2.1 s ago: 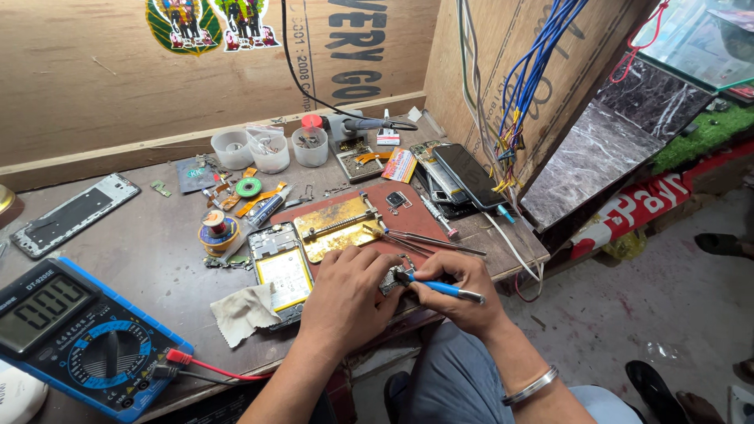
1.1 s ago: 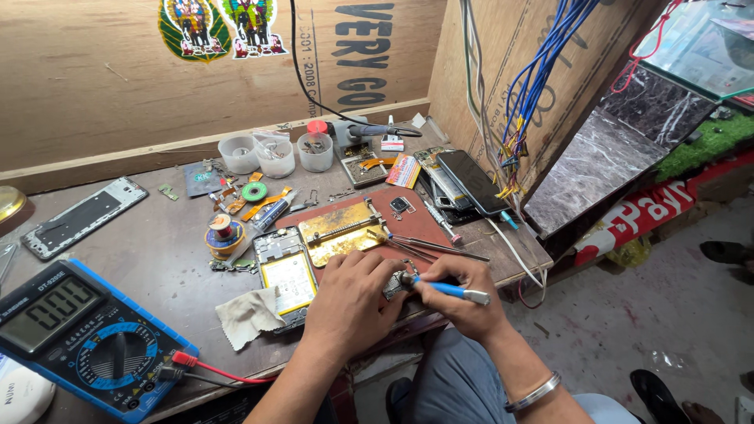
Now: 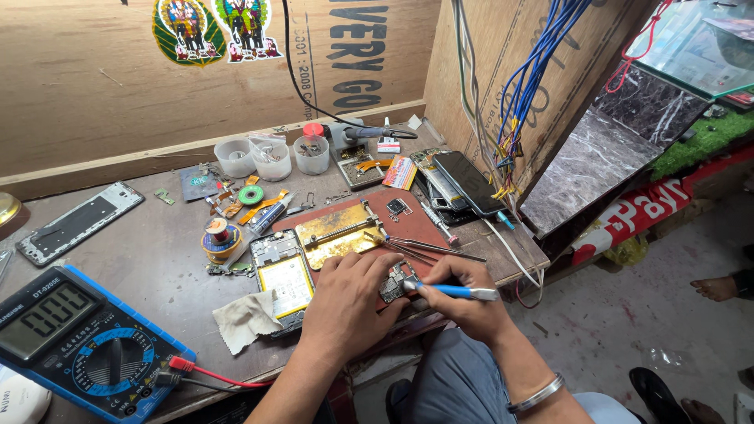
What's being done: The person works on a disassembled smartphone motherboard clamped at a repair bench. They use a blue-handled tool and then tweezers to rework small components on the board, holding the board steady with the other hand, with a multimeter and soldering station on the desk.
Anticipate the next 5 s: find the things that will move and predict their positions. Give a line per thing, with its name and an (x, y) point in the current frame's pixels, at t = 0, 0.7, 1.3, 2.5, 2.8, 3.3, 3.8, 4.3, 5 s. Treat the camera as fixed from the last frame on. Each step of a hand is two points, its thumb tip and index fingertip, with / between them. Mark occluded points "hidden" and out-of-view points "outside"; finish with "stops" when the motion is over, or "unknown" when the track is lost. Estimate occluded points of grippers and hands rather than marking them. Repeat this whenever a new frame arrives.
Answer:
left hand: (403, 307)/(396, 256) (386, 313)/(399, 256) (389, 312)/(399, 257) stops
right hand: (423, 293)/(430, 290) (420, 296)/(425, 290) (420, 300)/(424, 292) (414, 304)/(415, 295) (415, 304)/(417, 294) (417, 302)/(422, 293) (421, 297)/(428, 292) (423, 298)/(433, 294) (426, 296)/(439, 296)

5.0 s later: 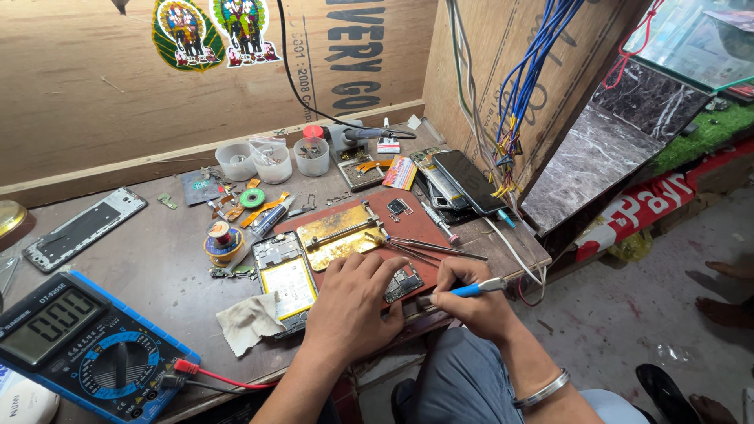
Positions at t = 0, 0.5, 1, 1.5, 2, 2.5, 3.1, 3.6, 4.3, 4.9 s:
blue-handled cleaning brush: (464, 291) (456, 294) (465, 293) (455, 293) (470, 288) (512, 290) (526, 271) (436, 196) (417, 201) (417, 201)
right hand: (428, 295)/(441, 295) (431, 290)/(445, 291) (428, 293)/(442, 295) (425, 291)/(441, 294) (433, 289)/(446, 291) (482, 286)/(491, 279) (527, 238)/(501, 266) (439, 221)/(444, 190) (440, 187)/(446, 184) (462, 250)/(462, 230)

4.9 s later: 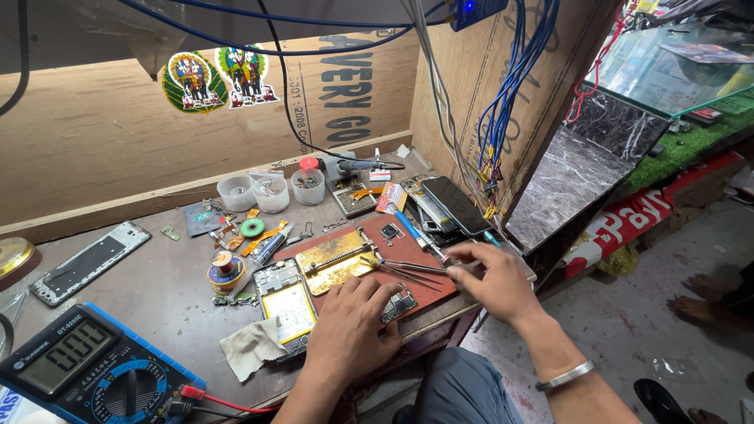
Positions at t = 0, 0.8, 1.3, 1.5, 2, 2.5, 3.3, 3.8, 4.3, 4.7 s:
long silver tweezers: (429, 269) (473, 237) (462, 249) (467, 263) (465, 292) (489, 326) (484, 338) (482, 341) (481, 340) (493, 336)
right hand: (451, 271)/(451, 252) (477, 238)/(486, 223) (435, 264)/(436, 255) (438, 268)/(439, 260) (440, 284)/(440, 272) (462, 312)/(463, 299) (461, 320)/(468, 319) (459, 323)/(463, 320) (462, 323)/(464, 320) (469, 324)/(471, 320)

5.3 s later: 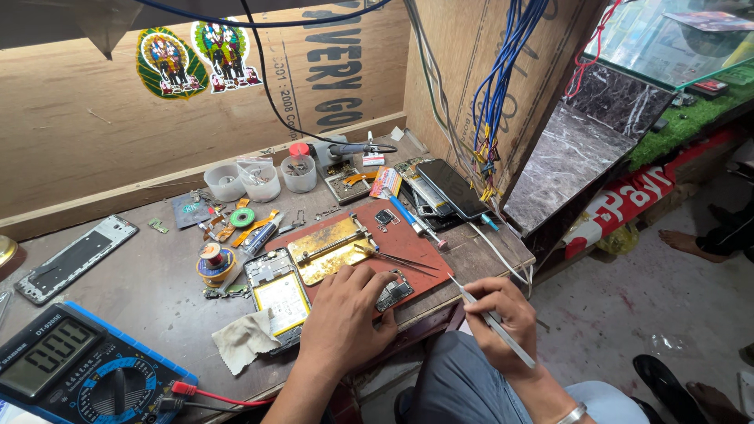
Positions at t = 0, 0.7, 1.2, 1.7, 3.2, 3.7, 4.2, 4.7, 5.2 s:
long silver tweezers: (492, 323) (496, 318) (469, 306) (444, 282) (441, 327) (438, 328) (438, 325) stops
left hand: (386, 314)/(390, 277) (388, 315)/(392, 273) (384, 314)/(387, 267) (378, 311)/(375, 267) (382, 310)/(377, 269) stops
right hand: (468, 309)/(470, 309) (460, 308)/(468, 309) (428, 301)/(426, 288) (406, 270)/(407, 265) (406, 306)/(412, 301) stops

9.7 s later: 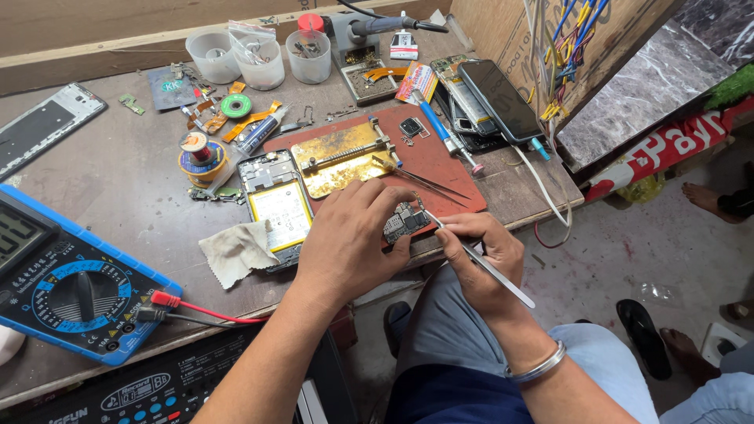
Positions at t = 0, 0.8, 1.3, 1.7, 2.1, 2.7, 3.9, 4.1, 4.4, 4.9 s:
long silver tweezers: (477, 258) (494, 274) (498, 267) (495, 266) (498, 261) (479, 253) (468, 272) (467, 271) (462, 271) (460, 268)
right hand: (440, 233)/(448, 227) (458, 245)/(465, 242) (458, 235)/(469, 239) (460, 236)/(468, 235) (458, 237)/(468, 234) (438, 240)/(439, 221) (431, 246)/(432, 237) (427, 246)/(430, 238) stops

